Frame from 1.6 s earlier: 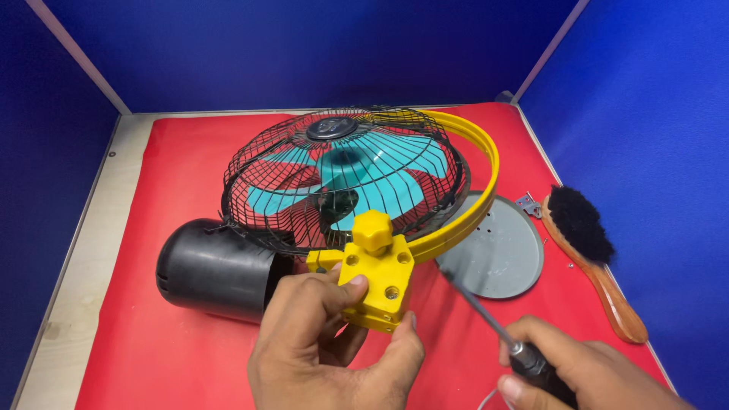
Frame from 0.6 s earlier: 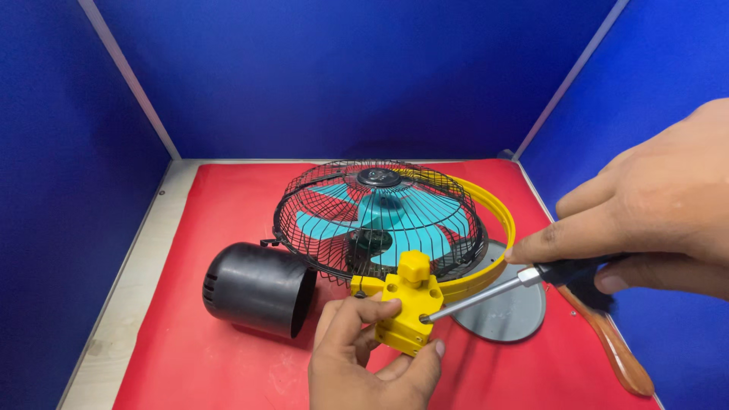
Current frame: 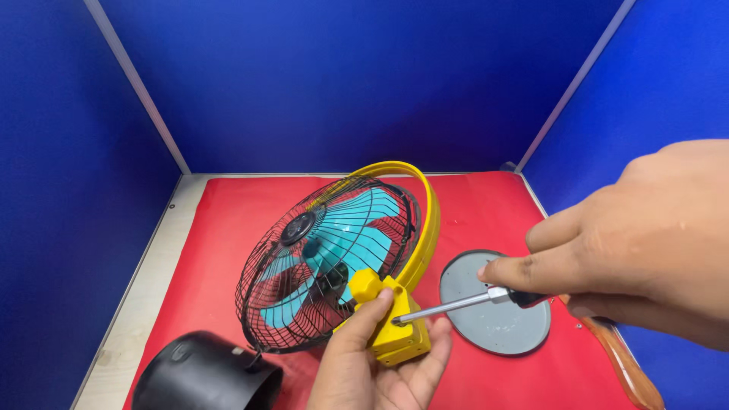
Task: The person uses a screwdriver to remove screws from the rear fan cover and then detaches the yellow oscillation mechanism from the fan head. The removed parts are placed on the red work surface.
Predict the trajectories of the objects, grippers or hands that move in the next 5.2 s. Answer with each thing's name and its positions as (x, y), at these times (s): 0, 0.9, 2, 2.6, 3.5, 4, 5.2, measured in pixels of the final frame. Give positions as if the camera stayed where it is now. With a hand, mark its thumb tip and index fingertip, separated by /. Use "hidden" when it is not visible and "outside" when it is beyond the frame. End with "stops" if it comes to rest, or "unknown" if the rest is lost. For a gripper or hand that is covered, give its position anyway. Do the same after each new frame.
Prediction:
fan head with teal blades and yellow arm: (336, 262) (339, 261) (339, 261) (345, 256) (361, 267) (359, 259) (369, 257)
black-handled screwdriver: (515, 294) (548, 318) (669, 263) (531, 250) outside (622, 397) (540, 344)
black cylindrical motor cover: (207, 378) (149, 342) (160, 238) stops
hollow yellow bracket half: (404, 352) (451, 296) (451, 296) (422, 321) (440, 400) (439, 385) (427, 398)
yellow star knob: (364, 285) (401, 245) (401, 245) (395, 251) (435, 328) (439, 313) (444, 324)
left hand: (375, 294)/(392, 289) (199, 349)/(138, 316) unknown
right hand: (589, 310)/(501, 280) (614, 329)/(529, 299) (689, 301)/(616, 240) (618, 268)/(565, 234) outside/(637, 394) outside/(644, 380) (597, 363)/(555, 342)

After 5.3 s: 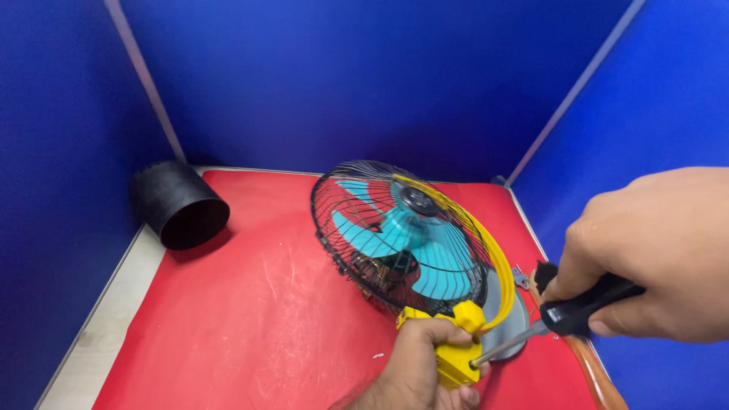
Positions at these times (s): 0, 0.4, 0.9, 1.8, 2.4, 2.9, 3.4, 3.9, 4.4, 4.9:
fan head with teal blades and yellow arm: (402, 241) (404, 238) (383, 230) (401, 240) (399, 227) (359, 207) (382, 221) (377, 217) (369, 204) (365, 197)
black-handled screwdriver: (551, 321) (566, 302) (562, 275) (559, 317) (559, 298) (498, 277) (496, 300) (498, 290) (503, 267) (498, 238)
hollow yellow bracket half: (449, 380) (449, 366) (437, 336) (450, 383) (444, 353) (394, 330) (401, 361) (401, 350) (397, 324) (396, 312)
yellow star knob: (468, 315) (466, 301) (436, 268) (465, 317) (460, 288) (406, 269) (425, 304) (422, 293) (413, 267) (408, 252)
left hand: (461, 331)/(480, 325) (459, 325)/(473, 312) (446, 291)/(455, 285) (466, 339)/(480, 327) (462, 309)/(475, 303) (411, 290)/(421, 287) (418, 321)/(427, 312) (418, 307)/(428, 302) (414, 281)/(426, 281) (412, 269)/(423, 269)
right hand: (603, 323)/(570, 313) (604, 272)/(594, 255) (623, 230)/(680, 238) (608, 284)/(597, 260) (633, 278)/(627, 212) (572, 248)/(581, 210) (551, 274)/(529, 225) (565, 276)/(530, 226) (585, 252)/(541, 204) (541, 190)/(550, 141)

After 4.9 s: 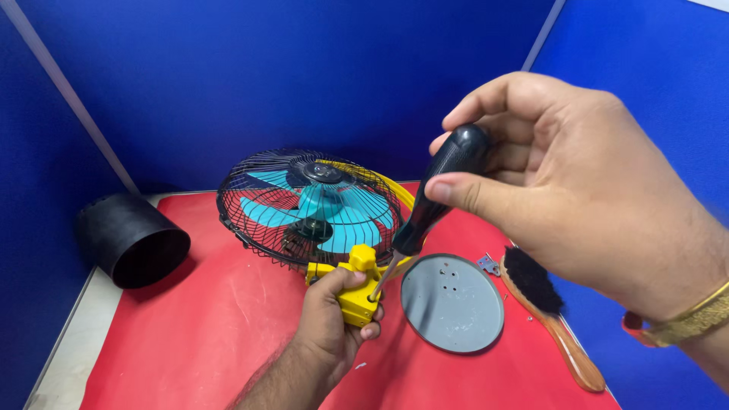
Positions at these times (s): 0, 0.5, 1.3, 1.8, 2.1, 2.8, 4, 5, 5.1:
fan head with teal blades and yellow arm: (313, 210) (318, 216) (315, 212) (324, 215) (331, 220) (318, 209) (336, 214) (349, 218) (351, 217)
black-handled screwdriver: (409, 240) (411, 252) (393, 241) (392, 253) (392, 266) (395, 261) (398, 244) (441, 233) (444, 233)
hollow yellow bracket half: (354, 319) (357, 331) (339, 320) (348, 334) (352, 346) (348, 328) (346, 321) (348, 304) (350, 303)
yellow star knob: (362, 257) (369, 269) (350, 257) (366, 272) (371, 285) (364, 266) (373, 263) (383, 253) (385, 251)
left hand: (359, 276)/(374, 274) (362, 285)/(376, 285) (344, 274)/(362, 276) (355, 291)/(373, 291) (359, 300)/(378, 295) (352, 281)/(374, 281) (325, 254)/(369, 275) (342, 251)/(372, 269) (343, 251)/(374, 268)
right hand: (439, 190)/(443, 144) (441, 181)/(435, 149) (434, 189)/(411, 141) (419, 205)/(408, 176) (410, 221)/(393, 185) (439, 211)/(411, 163) (437, 203)/(414, 155) (505, 200)/(488, 154) (517, 205)/(500, 162)

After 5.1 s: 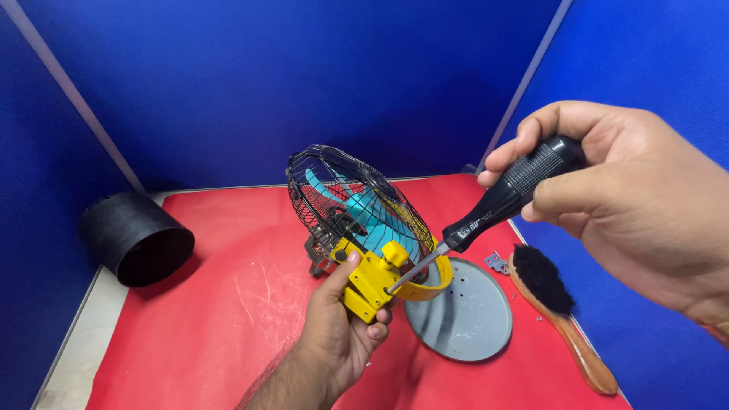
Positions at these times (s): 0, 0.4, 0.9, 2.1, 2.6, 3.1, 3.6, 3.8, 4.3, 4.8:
black-handled screwdriver: (458, 237) (452, 239) (455, 249) (473, 243) (450, 248) (469, 258) (442, 256) (446, 262) (472, 253) (440, 244)
hollow yellow bracket half: (359, 306) (363, 309) (359, 310) (362, 308) (359, 316) (360, 313) (359, 325) (359, 324) (358, 311) (356, 316)
yellow star knob: (395, 253) (399, 256) (398, 258) (399, 255) (400, 263) (400, 261) (398, 272) (398, 272) (396, 257) (395, 262)
left hand: (352, 252)/(384, 270) (357, 254)/(387, 273) (355, 256)/(385, 274) (358, 256)/(386, 272) (358, 261)/(387, 278) (357, 258)/(384, 276) (359, 269)/(388, 284) (357, 268)/(388, 284) (354, 258)/(383, 274) (352, 263)/(383, 275)
right hand: (538, 208)/(520, 161) (507, 188)/(503, 159) (532, 228)/(522, 173) (506, 179)/(514, 168) (527, 223)/(501, 172) (515, 138)/(551, 186) (471, 189)/(499, 169) (479, 222)/(503, 199) (511, 228)/(526, 180) (492, 206)/(512, 164)

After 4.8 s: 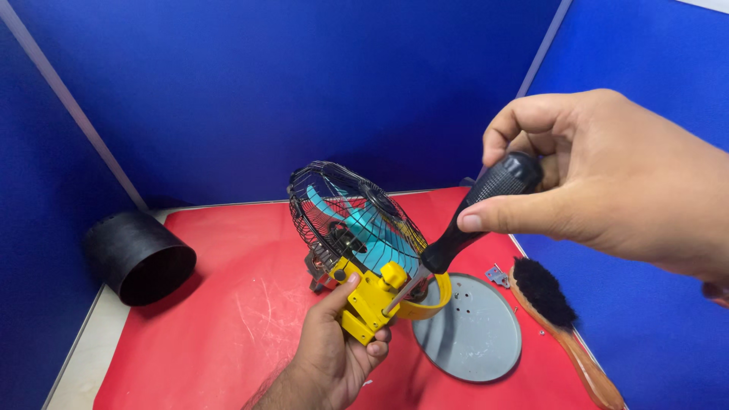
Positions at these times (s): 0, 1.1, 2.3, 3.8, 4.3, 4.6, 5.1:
fan head with teal blades and yellow arm: (361, 235) (357, 220) (359, 227) (352, 223) (351, 221) stops
black-handled screwdriver: (436, 257) (414, 293) (501, 347) (447, 395) (436, 385) (418, 386) (421, 383)
hollow yellow bracket half: (357, 328) (359, 298) (332, 322) (353, 303) (328, 315) (268, 344) (232, 332)
yellow star knob: (394, 274) hidden (376, 273) (384, 264) (384, 252) stops
left hand: (352, 275)/(383, 288) (349, 253)/(382, 279) (389, 348)/(405, 353) (334, 284)/(359, 275) (308, 304)/(327, 295) (266, 320)/(269, 314) (257, 325)/(247, 302)
right hand: (486, 220)/(505, 180) (384, 317)/(368, 244) (377, 328)/(364, 278) (368, 309)/(384, 301) (370, 289)/(386, 291) (376, 279)/(380, 292) (379, 278)/(383, 291)

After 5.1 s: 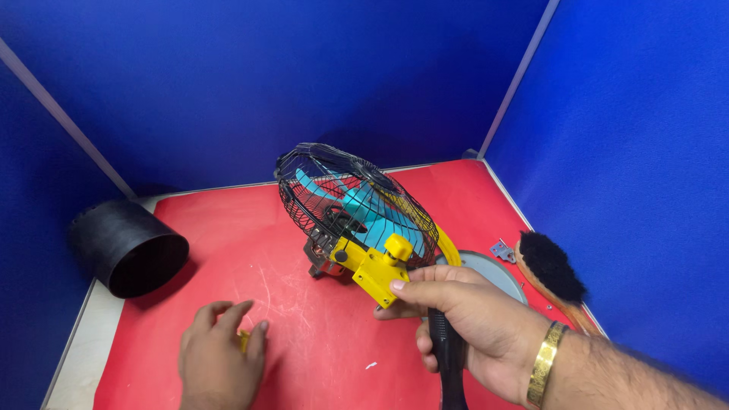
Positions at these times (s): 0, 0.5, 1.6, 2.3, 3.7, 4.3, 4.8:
black-handled screwdriver: (453, 395) (471, 394) (485, 378) (503, 292) (511, 334) (511, 345) (510, 343)
hollow yellow bracket half: (243, 342) (232, 361) stops
yellow star knob: (398, 247) (396, 246) (401, 252) (417, 263) (432, 270) stops
left hand: (269, 325)/(256, 302) (382, 304)/(389, 306) (340, 265)/(341, 265) (377, 260)/(393, 269) (396, 255)/(412, 268) (395, 262)/(411, 274) (393, 255)/(408, 272)
right hand: (398, 279)/(403, 292) (408, 276)/(413, 287) (376, 295)/(404, 257) (415, 280)/(396, 256) (425, 264)/(425, 267) (422, 261)/(431, 280) (426, 267)/(426, 271)

